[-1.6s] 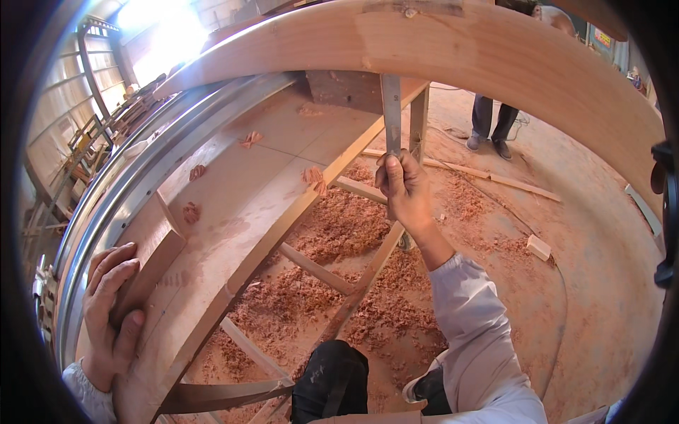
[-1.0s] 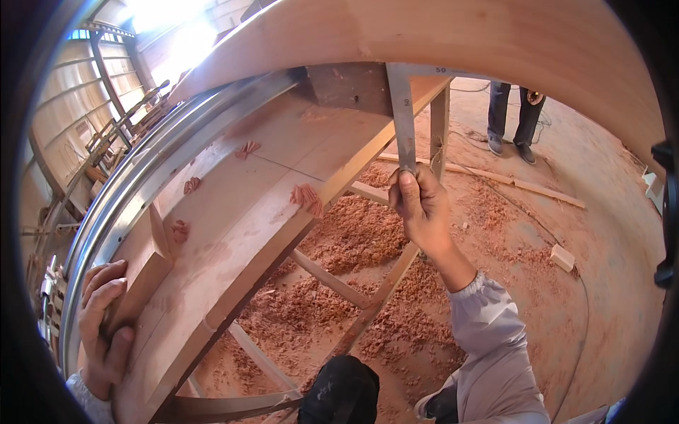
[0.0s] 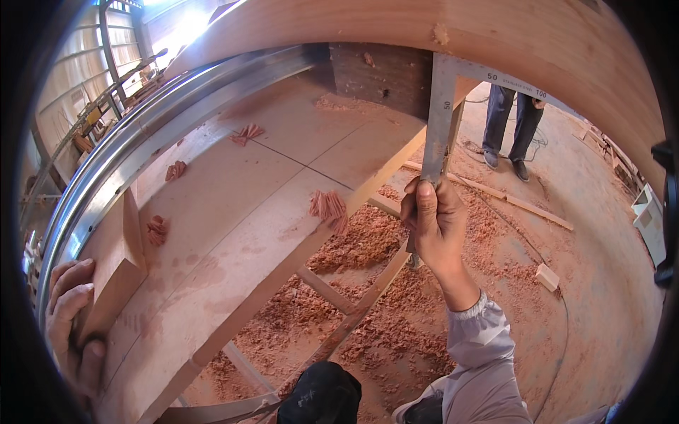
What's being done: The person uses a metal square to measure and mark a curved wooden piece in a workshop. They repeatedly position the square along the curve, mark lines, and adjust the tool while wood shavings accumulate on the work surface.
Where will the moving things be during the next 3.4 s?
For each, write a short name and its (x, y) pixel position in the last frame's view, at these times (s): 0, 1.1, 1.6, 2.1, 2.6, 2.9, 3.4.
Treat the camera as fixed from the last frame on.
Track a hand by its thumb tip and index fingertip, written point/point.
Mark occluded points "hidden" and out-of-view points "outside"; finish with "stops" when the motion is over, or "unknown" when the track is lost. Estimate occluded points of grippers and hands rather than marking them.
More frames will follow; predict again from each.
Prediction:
left hand: (100, 349)/(86, 290) (99, 351)/(86, 288) (98, 353)/(87, 290) (101, 357)/(87, 290) (101, 358)/(84, 289) (106, 362)/(83, 288) (100, 358)/(83, 290)
right hand: (421, 186)/(408, 192) (425, 176)/(406, 187) (430, 160)/(408, 177) (434, 152)/(412, 168) (435, 144)/(416, 160) (434, 145)/(417, 157) (427, 146)/(418, 159)

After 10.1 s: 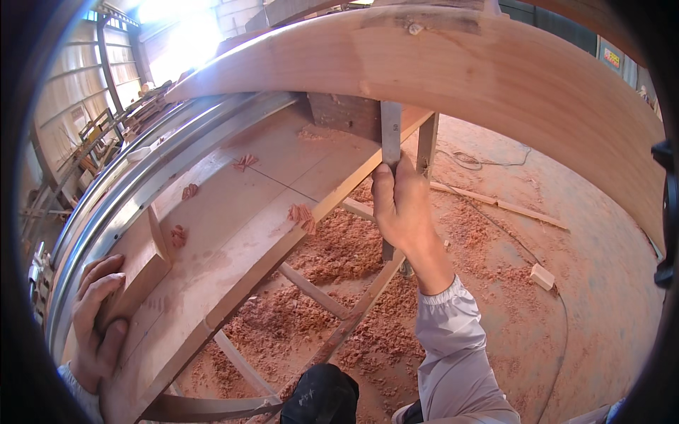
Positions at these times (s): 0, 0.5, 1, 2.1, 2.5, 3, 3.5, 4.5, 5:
L-shaped metal square: (390, 138) (389, 136) (391, 135) (406, 138) (401, 136) (399, 136) (412, 137) stops
right hand: (382, 168)/(383, 157) (384, 158)/(380, 174) (383, 155)/(377, 166) (393, 153)/(387, 173) (389, 155)/(385, 170) (388, 154)/(385, 168) (401, 154)/(392, 169) stops

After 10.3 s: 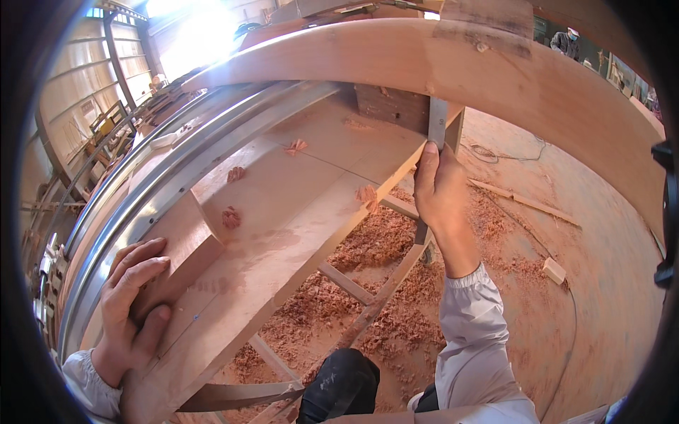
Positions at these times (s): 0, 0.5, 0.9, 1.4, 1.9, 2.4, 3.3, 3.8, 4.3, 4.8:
L-shaped metal square: (436, 127) (431, 127) (433, 126) (433, 126) (434, 126) (433, 126) (434, 127) (436, 127) (453, 155) (456, 289)
right hand: (428, 145)/(423, 157) (424, 144)/(421, 150) (425, 144)/(422, 155) (424, 144)/(423, 153) (425, 143)/(422, 155) (425, 144)/(422, 152) (425, 165)/(423, 155) (423, 165)/(425, 153) (430, 177)/(430, 189) (420, 309)/(424, 326)

